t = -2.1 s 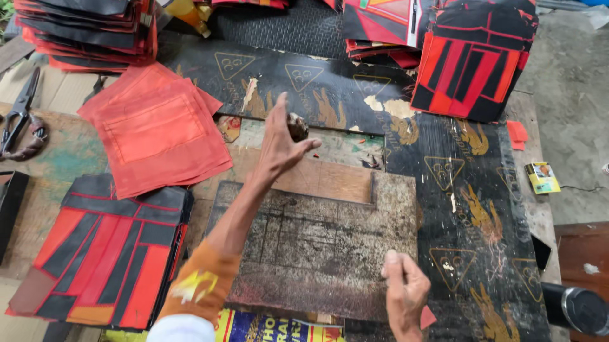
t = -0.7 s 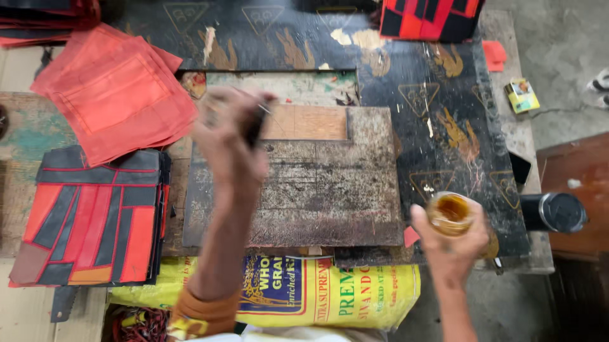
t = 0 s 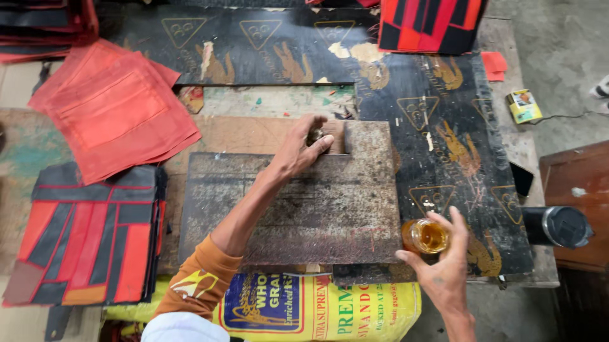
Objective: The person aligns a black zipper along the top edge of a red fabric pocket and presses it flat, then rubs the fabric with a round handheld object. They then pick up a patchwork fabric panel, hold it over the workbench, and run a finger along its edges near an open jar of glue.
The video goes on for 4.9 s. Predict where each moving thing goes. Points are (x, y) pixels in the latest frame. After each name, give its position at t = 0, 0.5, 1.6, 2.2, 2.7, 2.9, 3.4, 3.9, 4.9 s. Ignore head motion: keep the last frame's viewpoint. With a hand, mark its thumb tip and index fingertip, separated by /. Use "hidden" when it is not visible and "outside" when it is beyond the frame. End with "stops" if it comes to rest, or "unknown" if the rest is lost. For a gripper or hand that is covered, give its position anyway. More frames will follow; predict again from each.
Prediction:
open jar of amber glue: (425, 237) (430, 231) (431, 228) (439, 217) stops
red and black patchwork panel with brown corner: (84, 237) (84, 237) (37, 212) (336, 222) (340, 211) (342, 211) (343, 210) (349, 207) (355, 198)
left hand: (337, 134)/(329, 114) (355, 123)/(330, 82) (31, 255)/(35, 242) (309, 179)/(300, 151) (311, 185)/(311, 173) (313, 187)/(313, 169) (311, 197)/(313, 169) (314, 207)/(316, 165) (318, 202)/(320, 156)
right hand: (399, 251)/(450, 211) (422, 227)/(465, 196) (423, 222)/(461, 191) (420, 225)/(464, 188) (469, 232)/(463, 203) (464, 233)/(444, 209) (475, 239)/(458, 206) (512, 259)/(489, 241) (391, 292)/(412, 237)

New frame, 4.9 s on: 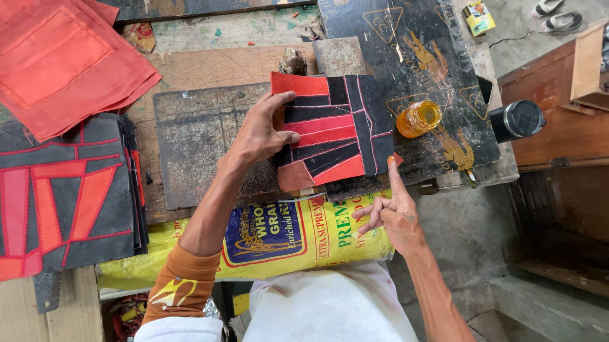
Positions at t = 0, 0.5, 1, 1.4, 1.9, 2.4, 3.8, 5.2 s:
right hand: (379, 213)/(392, 160) (361, 221)/(367, 168) (337, 225)/(333, 171) (319, 232)/(301, 177) (383, 191)/(369, 165) (436, 144)/(421, 126) (384, 208)/(397, 157) (361, 218)/(353, 169)

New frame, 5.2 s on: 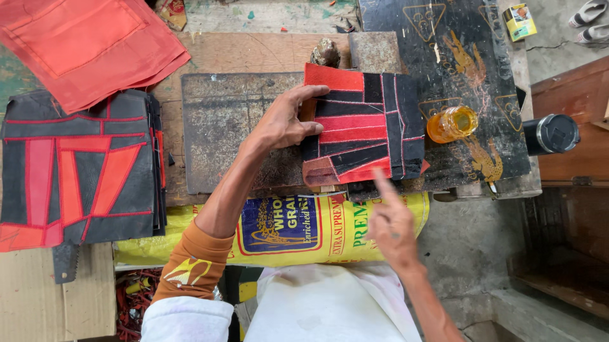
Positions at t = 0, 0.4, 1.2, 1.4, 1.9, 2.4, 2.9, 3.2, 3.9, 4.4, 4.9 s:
red and black patchwork panel with brown corner: (363, 126) (362, 126) (348, 134) (348, 134) (342, 141) (349, 113) (349, 116) (350, 116) (355, 116) stops
left hand: (320, 132)/(328, 90) (319, 131)/(327, 90) (331, 59)/(323, 25) (346, 90)/(344, 47) (344, 93)/(352, 82) (321, 92)/(326, 67) (314, 103)/(295, 62) (317, 105)/(316, 86) (322, 110)/(320, 88) stops
right hand: (375, 219)/(373, 169) (340, 230)/(330, 178) (475, 165)/(470, 132) (463, 157)/(446, 131) (469, 155)/(453, 127) (521, 159)/(498, 134) (391, 220)/(407, 167) (386, 220)/(400, 167) (356, 225)/(359, 171) (359, 217)/(353, 165) (365, 213)/(364, 161)

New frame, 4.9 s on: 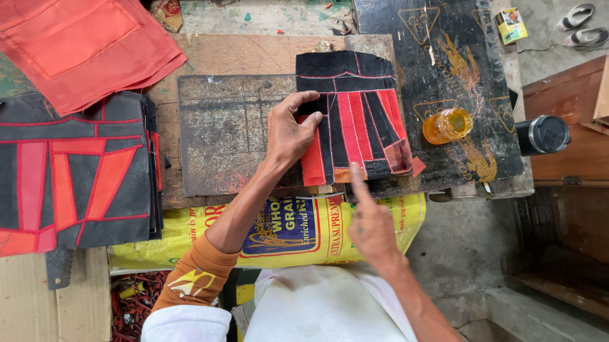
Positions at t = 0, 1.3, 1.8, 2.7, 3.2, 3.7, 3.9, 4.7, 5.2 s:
red and black patchwork panel with brown corner: (351, 118) (353, 117) (350, 119) (341, 123) (341, 117) (336, 128) (336, 128) (342, 127) (345, 127)
left hand: (319, 115)/(317, 94) (321, 114)/(318, 93) (317, 116)/(315, 94) (327, 76)/(326, 41) (297, 86)/(323, 59) (298, 152)/(287, 126) (294, 146)/(280, 122) (294, 139)/(286, 107) (296, 139)/(289, 113)
right hand: (362, 214)/(360, 162) (330, 225)/(310, 176) (363, 216)/(349, 172) (470, 165)/(456, 140) (462, 148)/(444, 127) (470, 166)/(459, 128) (478, 163)/(454, 137) (386, 218)/(401, 168) (366, 221)/(378, 169)

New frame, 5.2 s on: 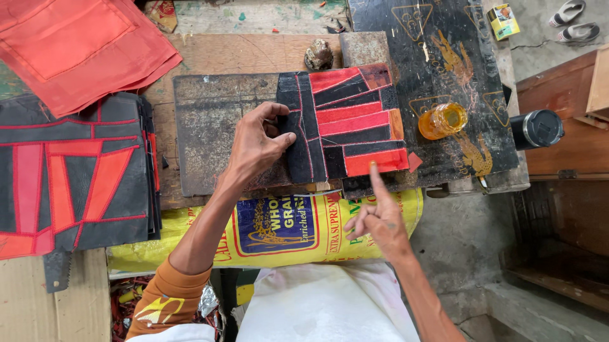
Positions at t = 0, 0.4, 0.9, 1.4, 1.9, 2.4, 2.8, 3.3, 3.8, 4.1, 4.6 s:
left hand: (293, 137)/(285, 112) (295, 136)/(289, 111) (294, 138)/(289, 113) (294, 138)/(289, 112) (295, 137)/(289, 112) (295, 137)/(289, 112) (291, 137)/(284, 109) (303, 94)/(274, 57) (341, 94)/(326, 80) (339, 101)/(331, 82) (317, 87)/(328, 73)
right hand: (364, 218)/(375, 166) (336, 223)/(329, 169) (386, 206)/(390, 155) (331, 217)/(317, 165) (382, 210)/(378, 163) (324, 227)/(303, 177) (359, 206)/(345, 168) (394, 211)/(391, 158) (356, 218)/(335, 168) (320, 220)/(302, 168) (336, 226)/(307, 185)

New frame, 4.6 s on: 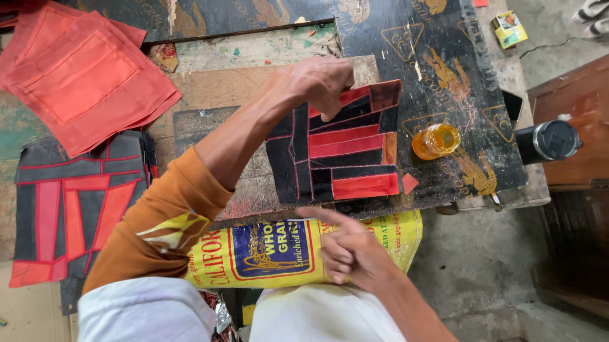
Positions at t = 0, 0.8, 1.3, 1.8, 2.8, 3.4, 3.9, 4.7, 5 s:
red and black patchwork panel with brown corner: (335, 144) (330, 127) (340, 144) (342, 136) (348, 136) stops
left hand: (315, 109)/(325, 96) (304, 115)/(326, 100) (317, 147)/(318, 129) (320, 143)/(317, 127) (320, 138)/(313, 109) stops
right hand: (336, 248)/(307, 206) (459, 161)/(441, 141) (470, 173)/(456, 140) (466, 202)/(468, 178) (369, 244)/(371, 188) (357, 240)/(349, 186) (358, 235)/(348, 186) (349, 236)/(332, 187) (340, 242)/(316, 191)

